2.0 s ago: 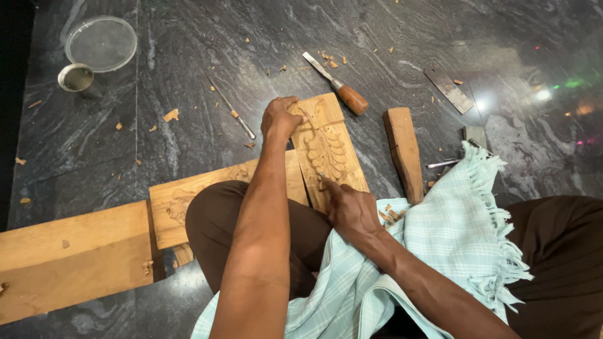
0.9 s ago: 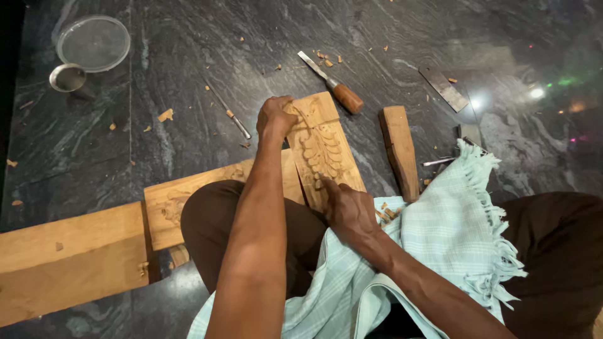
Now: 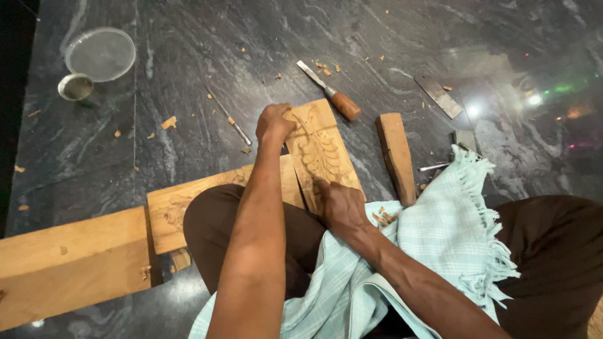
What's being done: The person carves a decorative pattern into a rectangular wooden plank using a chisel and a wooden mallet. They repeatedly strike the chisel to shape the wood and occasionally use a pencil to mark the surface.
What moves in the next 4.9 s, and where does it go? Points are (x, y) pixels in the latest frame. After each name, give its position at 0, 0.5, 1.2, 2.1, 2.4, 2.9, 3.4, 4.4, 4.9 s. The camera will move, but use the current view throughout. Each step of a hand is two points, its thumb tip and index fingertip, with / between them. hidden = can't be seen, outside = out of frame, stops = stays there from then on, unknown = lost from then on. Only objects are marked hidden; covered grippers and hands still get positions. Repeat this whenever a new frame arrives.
small thin carving chisel: (316, 178) (321, 179) (321, 181) (324, 178) (325, 178) (334, 180) (329, 173) stops
right hand: (320, 193)/(316, 180) (327, 196)/(323, 182) (327, 196)/(323, 184) (332, 196)/(326, 179) (332, 195)/(326, 180) (339, 194)/(335, 179) (337, 191)/(331, 177) (349, 188)/(341, 175) (344, 186)/(335, 174)

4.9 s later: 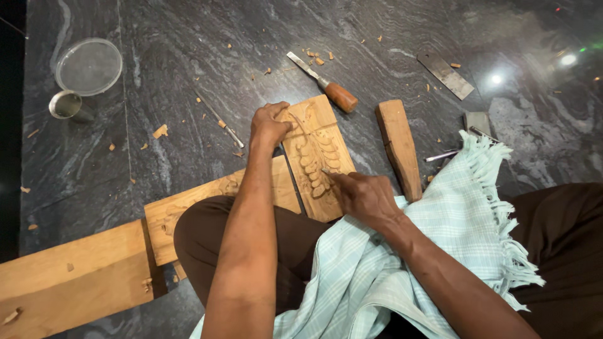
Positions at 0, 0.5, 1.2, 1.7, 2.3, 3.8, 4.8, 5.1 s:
wooden plank with carved leaf pattern: (318, 156) (321, 159) (317, 157) (317, 157) (316, 157) (316, 162) (320, 162) (329, 167)
small thin carving chisel: (326, 172) (325, 172) (324, 180) (324, 178) (324, 176) (335, 168) (351, 160) (379, 154)
left hand: (293, 126)/(286, 104) (294, 129)/(288, 107) (293, 127)/(286, 105) (293, 127)/(287, 105) (294, 126)/(287, 104) (290, 128)/(284, 106) (290, 129)/(284, 109) (269, 121)/(266, 103)
right hand: (339, 185)/(328, 173) (344, 176)/(331, 171) (332, 192)/(326, 180) (329, 192)/(325, 179) (331, 193)/(327, 180) (351, 183)/(341, 167) (354, 170)/(354, 157) (379, 159)/(377, 145)

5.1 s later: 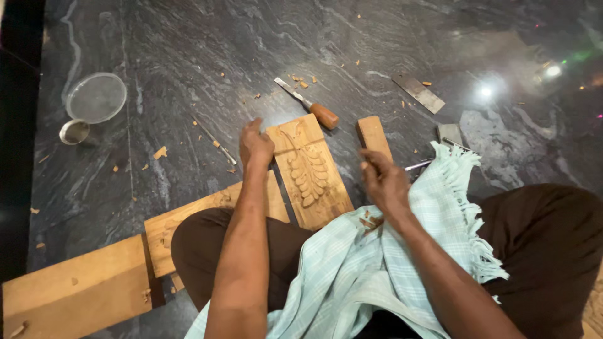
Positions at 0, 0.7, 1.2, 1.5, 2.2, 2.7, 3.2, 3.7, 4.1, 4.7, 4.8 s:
small thin carving chisel: (364, 160) (399, 161) (394, 166) (380, 172) (308, 156) (270, 152) (284, 152) stops
wooden block mallet: (376, 146) (376, 146) (376, 146) (376, 146) (376, 146) (376, 156) (377, 158) (379, 156) (379, 152) stops
left hand: (264, 134)/(261, 118) (336, 209)/(327, 175) (360, 221)/(348, 200) (365, 217)/(369, 184) (320, 170)/(321, 169) (285, 159)/(284, 154) (299, 163)/(299, 159) stops
right hand: (363, 164)/(361, 151) (406, 172)/(402, 158) (401, 174)/(398, 159) (387, 181)/(379, 172) (392, 180)/(387, 160) (374, 186)/(392, 165) (371, 187)/(391, 163) (382, 179)/(381, 167) (382, 178)/(386, 160) stops

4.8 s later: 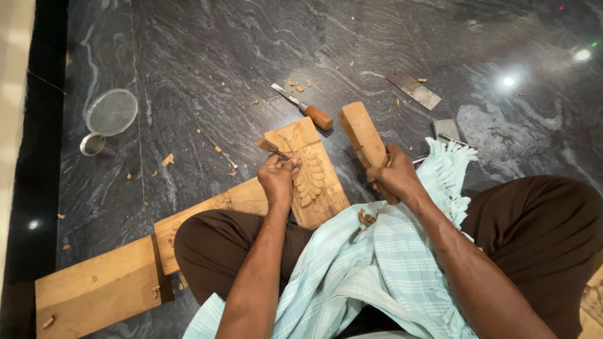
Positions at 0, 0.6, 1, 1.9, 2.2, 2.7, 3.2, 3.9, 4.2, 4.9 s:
wooden block mallet: (367, 146) (363, 145) (358, 135) (310, 115) (360, 133) (348, 134) (347, 135) (280, 91) (256, 104) (378, 131)
right hand: (371, 174)/(378, 154) (368, 175)/(375, 157) (364, 169)/(372, 142) (336, 145)/(326, 102) (370, 169)/(373, 129) (363, 170)/(367, 129) (361, 174)/(365, 131) (316, 129)/(298, 82) (298, 123)/(266, 92) (383, 169)/(394, 132)

